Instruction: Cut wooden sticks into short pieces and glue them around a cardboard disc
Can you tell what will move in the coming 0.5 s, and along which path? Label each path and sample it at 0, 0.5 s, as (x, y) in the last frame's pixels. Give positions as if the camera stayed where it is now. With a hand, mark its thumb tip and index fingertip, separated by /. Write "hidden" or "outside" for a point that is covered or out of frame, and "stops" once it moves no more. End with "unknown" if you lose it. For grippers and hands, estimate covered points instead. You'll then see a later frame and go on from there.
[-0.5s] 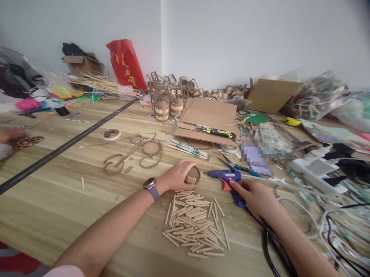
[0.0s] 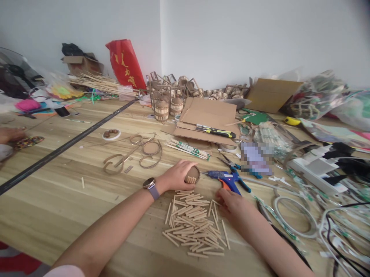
short wooden stick: (216, 202) (215, 191)
right hand: (225, 206)/(217, 203) (219, 195)/(215, 196)

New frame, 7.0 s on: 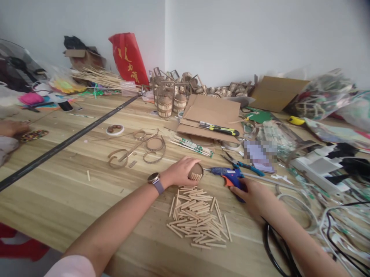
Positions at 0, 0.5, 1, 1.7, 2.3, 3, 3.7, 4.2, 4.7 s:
blue hot glue gun: (231, 176) (235, 176) (231, 178) (227, 183) (226, 183) (226, 182) (226, 182) (228, 181) hidden
right hand: (230, 185)/(235, 187) (229, 184)/(227, 184) (222, 184)/(225, 193) (219, 186)/(224, 200) (219, 186)/(225, 200) (219, 186)/(227, 200) (219, 186)/(229, 200) (221, 184)/(226, 197) unknown

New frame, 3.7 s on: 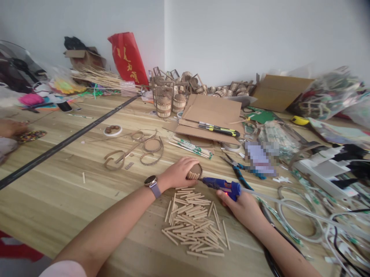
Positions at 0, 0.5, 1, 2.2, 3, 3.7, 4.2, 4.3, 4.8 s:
blue hot glue gun: (225, 186) (226, 186) hidden (232, 179) (232, 179) (231, 178) (230, 177) (233, 174) (231, 178)
left hand: (197, 183)/(201, 163) (196, 183)/(201, 163) (194, 183)/(201, 163) (192, 184)/(200, 163) (195, 184)/(201, 163) (193, 185)/(200, 160) (192, 183)/(198, 156) stops

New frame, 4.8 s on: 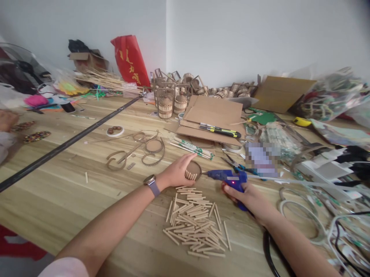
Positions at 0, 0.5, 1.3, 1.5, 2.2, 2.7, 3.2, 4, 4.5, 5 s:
blue hot glue gun: (232, 179) (226, 183) (224, 185) (224, 185) (224, 186) (224, 186) (223, 186) (224, 186) (224, 186) (233, 178)
right hand: (222, 185)/(225, 192) (219, 189)/(221, 196) (217, 189)/(213, 188) (216, 189)/(212, 186) (216, 191)/(212, 189) (216, 190)/(211, 188) (215, 190)/(211, 187) (216, 190)/(211, 186) (216, 190)/(213, 188) (234, 180)/(238, 189)

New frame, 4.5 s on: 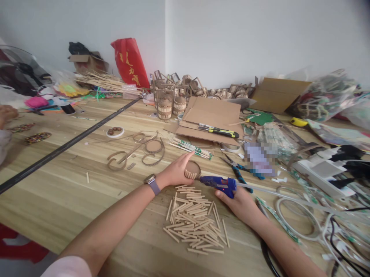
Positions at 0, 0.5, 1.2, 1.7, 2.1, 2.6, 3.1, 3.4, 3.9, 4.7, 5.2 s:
blue hot glue gun: (221, 184) (231, 176) (229, 176) (229, 176) (229, 176) (229, 176) (229, 176) (229, 176) (230, 177) (227, 180) (221, 184)
right hand: (215, 188)/(212, 187) (232, 179)/(236, 188) (199, 188)/(193, 189) (203, 177)/(200, 180) (200, 177)/(197, 180) (199, 177)/(195, 179) (199, 177)/(195, 178) (201, 175)/(198, 170) (226, 186)/(235, 193) (219, 185)/(221, 191) (215, 188)/(218, 197)

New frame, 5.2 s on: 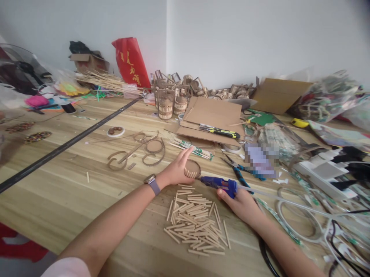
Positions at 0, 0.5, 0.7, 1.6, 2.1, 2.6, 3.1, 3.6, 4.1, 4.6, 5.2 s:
blue hot glue gun: (223, 185) (221, 185) (221, 186) (221, 185) (235, 175) (229, 176) stops
right hand: (216, 189)/(219, 198) (216, 189)/(217, 197) (215, 189)/(216, 196) (216, 189)/(213, 191) (226, 175)/(223, 185) (218, 188)/(217, 192) (202, 196)/(196, 200) (201, 178)/(200, 179) (200, 177)/(197, 179) stops

